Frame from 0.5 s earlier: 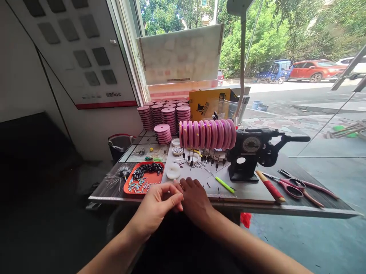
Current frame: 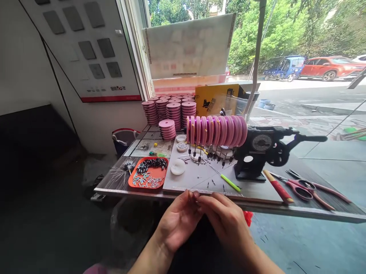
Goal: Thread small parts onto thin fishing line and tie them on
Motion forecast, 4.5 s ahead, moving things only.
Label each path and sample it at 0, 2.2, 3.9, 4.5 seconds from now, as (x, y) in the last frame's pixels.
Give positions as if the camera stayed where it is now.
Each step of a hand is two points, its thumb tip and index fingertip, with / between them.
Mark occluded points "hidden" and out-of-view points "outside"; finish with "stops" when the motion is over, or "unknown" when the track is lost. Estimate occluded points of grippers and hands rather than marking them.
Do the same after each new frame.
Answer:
pink-handled pliers: (312, 189) hidden (289, 192) (289, 192)
spool of red thread: (278, 187) (278, 187) hidden (185, 186)
long thin metal needle: (194, 198) (178, 221) (187, 221) (188, 212)
left hand: (191, 190)/(193, 193) (176, 220)/(189, 247) (192, 237)/(196, 252) (199, 202)/(200, 212)

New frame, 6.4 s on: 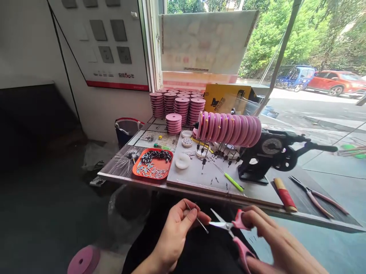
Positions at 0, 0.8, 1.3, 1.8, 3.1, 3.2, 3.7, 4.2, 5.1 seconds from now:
pink-handled scissors: (233, 228) (224, 217) (259, 206) (306, 197) stops
long thin metal needle: (197, 218) (194, 222) (193, 218) (196, 212) (193, 176) stops
thin fishing line with small parts: hidden hidden hidden hidden hidden hidden (183, 169) (195, 219) (195, 220)
left hand: (201, 206)/(198, 211) (198, 208)/(198, 214) (198, 208)/(198, 211) (197, 208)/(195, 192) (195, 146)/(193, 142) (197, 146)/(195, 142) (186, 171)/(185, 166) (195, 217)/(195, 217) (194, 220)/(193, 224)
right hand: (241, 242)/(237, 230) (239, 221)/(237, 225) (265, 217)/(268, 211) (293, 191)/(294, 187) (188, 227)/(193, 234) (185, 227)/(192, 236) (189, 226)/(192, 241) (199, 225)/(196, 231) (200, 219)/(198, 226)

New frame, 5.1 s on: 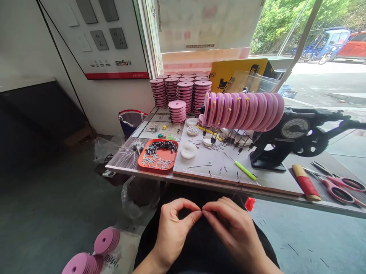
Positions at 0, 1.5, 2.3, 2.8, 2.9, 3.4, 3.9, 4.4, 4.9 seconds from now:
thin fishing line with small parts: (202, 211) (202, 211) (202, 205) (201, 202) (201, 202) (201, 201) (199, 203) (203, 203) (202, 203)
left hand: (201, 210)/(200, 214) (200, 210)/(199, 215) (201, 205)/(200, 209) (204, 203)/(200, 207) (204, 203)/(200, 208) (204, 204)/(200, 208) (201, 204)/(199, 212) (203, 203)/(202, 206) (203, 203)/(202, 209)
right hand: (207, 210)/(205, 216) (220, 175)/(219, 178) (209, 191)/(207, 193) (203, 200)/(201, 202) (203, 200)/(202, 201) (203, 201)/(201, 203) (201, 204)/(198, 208) (205, 203)/(203, 206) (205, 202)/(203, 204)

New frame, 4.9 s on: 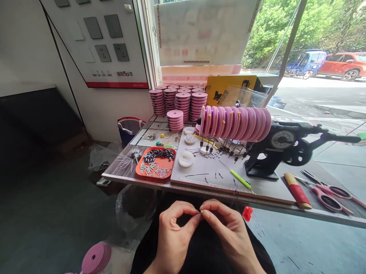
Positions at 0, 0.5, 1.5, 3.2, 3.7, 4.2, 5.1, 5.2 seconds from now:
thin fishing line with small parts: (201, 212) (200, 212) (206, 221) (202, 208) (200, 204) (199, 199) (195, 212) (195, 212)
left hand: (201, 213)/(200, 219) (202, 214)/(199, 219) (207, 213)/(204, 217) (202, 211)/(196, 212) unknown
right hand: (203, 211)/(202, 214) (202, 211)/(201, 214) (212, 235)/(204, 228) (213, 165)/(209, 171) unknown

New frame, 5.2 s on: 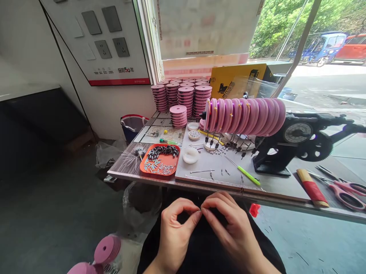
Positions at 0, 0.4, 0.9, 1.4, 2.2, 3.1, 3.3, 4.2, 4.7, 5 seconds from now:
green lighter: (168, 142) (168, 142) (168, 142) (168, 142) (168, 142) (168, 142) (168, 142) (169, 181) (183, 206) (185, 207)
thin fishing line with small parts: (201, 210) (201, 210) (201, 213) (203, 217) (202, 211) (197, 206) (191, 206) (174, 207) (179, 214) (180, 214)
left hand: (201, 210)/(200, 216) (200, 212)/(202, 217) (203, 214)/(202, 221) (205, 216)/(200, 225) (201, 210)/(202, 220) (199, 206)/(196, 213) (193, 204)/(189, 211) (175, 204)/(170, 206) (184, 221)/(178, 220) (185, 222)/(179, 219)
right hand: (206, 208)/(204, 216) (207, 207)/(203, 215) (204, 210)/(200, 216) (208, 211)/(209, 221) (207, 205)/(209, 217) (195, 206)/(199, 219) (200, 199)/(197, 196) (163, 175)/(167, 190) (173, 197)/(187, 219) (175, 199)/(192, 217)

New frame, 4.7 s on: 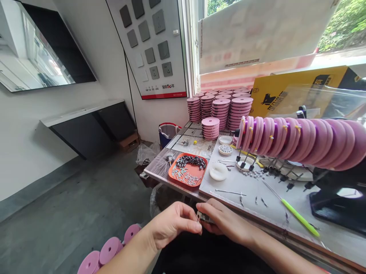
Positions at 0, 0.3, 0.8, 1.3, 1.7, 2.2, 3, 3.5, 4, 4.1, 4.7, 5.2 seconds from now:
green lighter: (205, 218) (207, 219) (208, 219) (207, 219) (207, 220) (208, 174) (197, 149) stops
thin fishing line with small parts: (200, 223) (201, 224) (201, 223) (201, 223) (201, 223) (203, 223) (195, 206) (196, 205) (197, 206) stops
left hand: (204, 233)/(199, 229) (205, 233)/(199, 228) (204, 234)/(199, 229) (202, 233)/(199, 227) (203, 233)/(199, 227) (206, 225)/(201, 223) (193, 198)/(193, 201) (196, 200)/(193, 201) (196, 200)/(192, 200) (196, 201)/(193, 201) stops
right hand: (196, 205)/(207, 232) (198, 208)/(212, 232) (196, 205)/(213, 232) (199, 208)/(213, 231) (199, 209)/(213, 233) (199, 167)/(200, 181) (199, 208)/(196, 207) (201, 204)/(197, 205) (200, 206)/(197, 208) (201, 205)/(197, 208) (202, 207)/(199, 211) (203, 208)/(199, 211)

